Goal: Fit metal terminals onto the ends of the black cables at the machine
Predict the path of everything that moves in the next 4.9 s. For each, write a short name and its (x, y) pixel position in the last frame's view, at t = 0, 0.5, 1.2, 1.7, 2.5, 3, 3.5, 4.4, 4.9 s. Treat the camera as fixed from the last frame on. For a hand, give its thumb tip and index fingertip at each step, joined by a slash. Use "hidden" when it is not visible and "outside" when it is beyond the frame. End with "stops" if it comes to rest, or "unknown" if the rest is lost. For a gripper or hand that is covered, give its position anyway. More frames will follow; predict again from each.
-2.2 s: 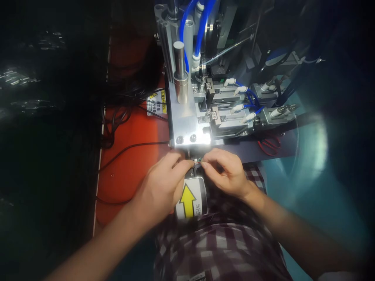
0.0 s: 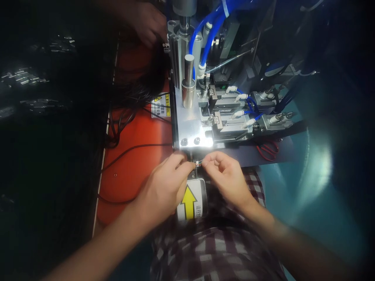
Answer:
black cable with stripped end: (124, 202) (124, 202) (125, 203) (124, 202) (121, 205) (118, 206) (118, 204) (163, 169) (151, 162)
left hand: (185, 170)/(195, 169) (185, 170)/(195, 168) (185, 171)/(195, 169) (183, 170)/(196, 166) (183, 172)/(195, 165) (182, 172)/(192, 166) (178, 172)/(190, 165) (159, 175)/(169, 172) (146, 190)/(164, 168)

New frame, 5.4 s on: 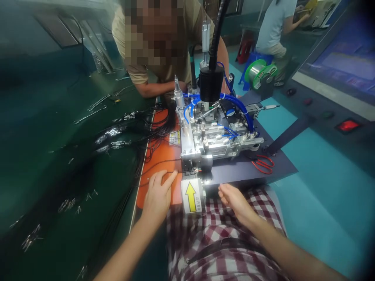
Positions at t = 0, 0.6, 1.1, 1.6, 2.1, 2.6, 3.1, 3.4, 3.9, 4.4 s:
black cable with stripped end: hidden hidden (125, 207) (119, 206) (163, 197) (157, 181) (161, 174) (161, 174) (161, 174) (154, 179)
left hand: (167, 184)/(176, 172) (166, 158)/(176, 154) (127, 219)/(123, 224) (112, 222)/(118, 215) (175, 200)/(177, 202) (192, 187)/(195, 186) (198, 181)/(199, 187) (195, 177)/(195, 189) (196, 177)/(198, 180) (188, 176)/(186, 179)
right hand: (218, 182)/(221, 193) (221, 203)/(227, 214) (216, 220)/(226, 232) (195, 241)/(202, 250) (195, 196)/(200, 208) (199, 179)/(200, 180) (204, 172)/(204, 175) (202, 171)/(202, 175) (198, 171)/(201, 177) (203, 171)/(205, 176)

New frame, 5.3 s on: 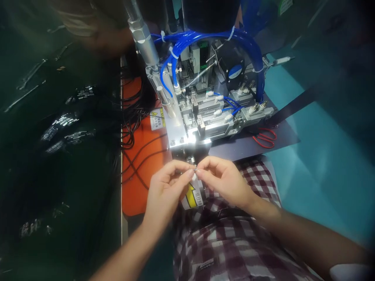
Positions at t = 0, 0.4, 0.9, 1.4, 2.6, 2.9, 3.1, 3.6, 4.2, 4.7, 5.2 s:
black cable with stripped end: (142, 183) (140, 184) (140, 183) (132, 180) (137, 181) (140, 179) (141, 179) (142, 179) (142, 180) (142, 183) (145, 187)
left hand: (194, 171)/(194, 173) (185, 171)/(187, 173) (184, 171)/(183, 172) (182, 171)/(182, 175) (184, 170)/(184, 175) (186, 172)/(188, 179) (186, 171)/(187, 180) (188, 173)/(187, 182) (188, 174)/(187, 184) (192, 176)/(192, 186) (199, 182)/(197, 188)
right hand: (196, 172)/(200, 176) (191, 172)/(193, 175) (188, 175)/(191, 179) (184, 178)/(189, 181) (188, 177)/(192, 184) (188, 179)/(192, 185) (189, 180)/(191, 183) (191, 176)/(195, 179) (193, 177)/(195, 178) (195, 175)/(197, 179) (200, 176)/(202, 182)

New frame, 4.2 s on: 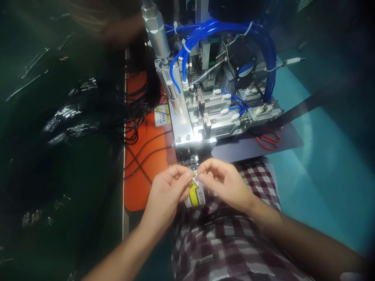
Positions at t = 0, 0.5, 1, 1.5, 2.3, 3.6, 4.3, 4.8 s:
left hand: (193, 172)/(191, 181) (197, 174)/(197, 184) (204, 180)/(201, 187) (195, 172)/(192, 182) (197, 175)/(195, 183) (199, 181)/(195, 186) (194, 174)/(192, 183) (193, 172)/(191, 180)
right hand: (198, 175)/(199, 176) (200, 174)/(202, 178) (205, 174)/(206, 180) (199, 169)/(202, 175) (199, 176)/(202, 181) (200, 176)/(204, 181) (200, 174)/(198, 174) (203, 177)/(201, 179)

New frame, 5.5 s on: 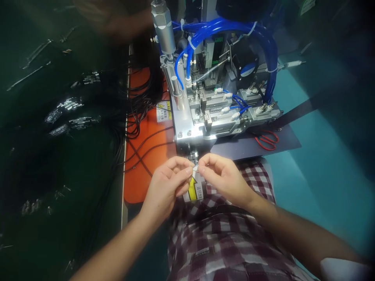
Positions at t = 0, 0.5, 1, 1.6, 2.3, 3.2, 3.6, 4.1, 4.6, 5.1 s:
black cable with stripped end: (146, 169) (148, 167) (148, 167) (149, 168) (147, 171) (144, 173) (144, 169) (145, 180) (143, 175) (144, 176)
left hand: (194, 168)/(192, 171) (193, 165)/(195, 168) (193, 165)/(191, 170) (193, 166)/(191, 172) (197, 170)/(195, 177) (196, 170)/(193, 174) (194, 164)/(191, 173) (195, 163)/(196, 165) (191, 162)/(193, 160) (187, 160)/(196, 156)
right hand: (197, 169)/(200, 174) (196, 167)/(200, 173) (198, 169)/(200, 175) (200, 168)/(202, 175) (201, 166)/(203, 172) (201, 167)/(201, 173) (200, 160)/(200, 167) (199, 158)/(203, 167) (200, 151)/(206, 161) (199, 150)/(204, 159)

